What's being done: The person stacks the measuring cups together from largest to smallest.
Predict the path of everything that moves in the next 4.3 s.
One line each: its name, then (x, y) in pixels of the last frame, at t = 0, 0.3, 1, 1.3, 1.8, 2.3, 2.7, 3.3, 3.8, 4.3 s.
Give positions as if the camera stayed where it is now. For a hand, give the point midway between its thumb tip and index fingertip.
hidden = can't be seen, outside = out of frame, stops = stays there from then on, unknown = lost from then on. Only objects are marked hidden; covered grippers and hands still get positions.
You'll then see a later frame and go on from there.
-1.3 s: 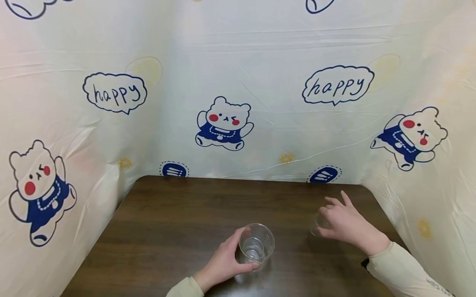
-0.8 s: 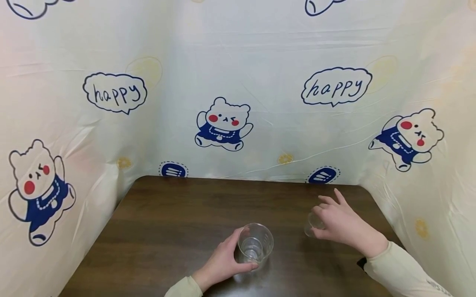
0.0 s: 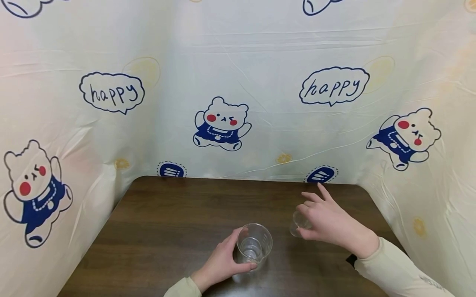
small clear glass measuring cup: (301, 224) (294, 224) (282, 221) (275, 221) (265, 223) (257, 229) (254, 234) (253, 241) (252, 243) (251, 245)
right hand: (293, 222) (288, 222) (274, 220) (267, 220) (257, 224) (252, 232) (248, 237) (245, 241) (243, 243) (242, 245)

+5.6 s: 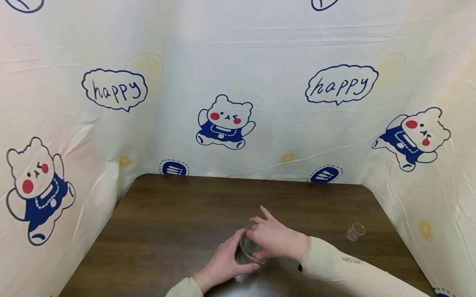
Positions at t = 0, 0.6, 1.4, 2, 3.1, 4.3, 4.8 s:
right hand: (244, 247) (243, 248) (245, 250) (245, 250) (244, 244) (258, 243) (267, 240)

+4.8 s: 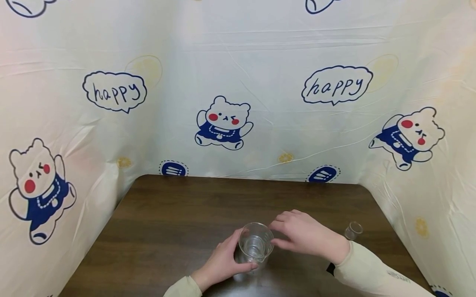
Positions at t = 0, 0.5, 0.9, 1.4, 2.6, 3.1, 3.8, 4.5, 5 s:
right hand: (264, 238) (275, 235) (284, 233) (296, 231) (323, 227) (332, 226) (341, 224) (345, 226) (346, 228)

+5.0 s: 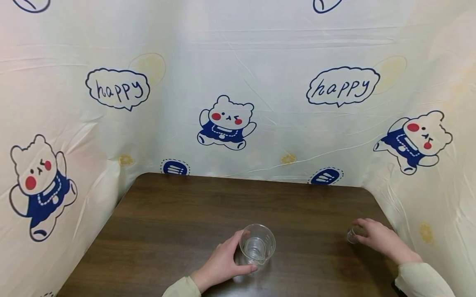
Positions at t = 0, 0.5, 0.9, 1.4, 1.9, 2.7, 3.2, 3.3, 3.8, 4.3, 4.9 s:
smallest clear glass measuring cup: (356, 234) (356, 235) (354, 235) (352, 235) (346, 234) (339, 235) (334, 237) (334, 237) (329, 236) (322, 234) (314, 232)
right hand: (348, 231) (349, 233) (348, 234) (347, 233) (340, 231) (332, 232) (327, 232) (326, 233) (323, 233) (316, 230) (306, 228)

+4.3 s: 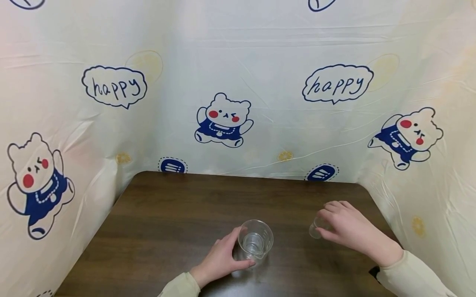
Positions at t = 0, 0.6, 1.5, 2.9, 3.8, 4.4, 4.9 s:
smallest clear glass measuring cup: (318, 228) (309, 226) (294, 224) (273, 221) (260, 228) (256, 232) (255, 235)
right hand: (312, 225) (303, 223) (286, 220) (264, 220) (251, 227) (250, 233) (250, 235)

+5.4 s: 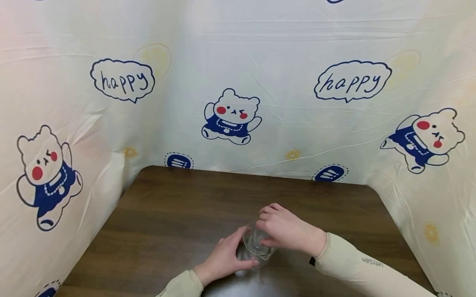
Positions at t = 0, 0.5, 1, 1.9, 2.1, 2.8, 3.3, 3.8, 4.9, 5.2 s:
smallest clear glass measuring cup: (260, 238) (258, 241) (258, 243) (257, 245) stops

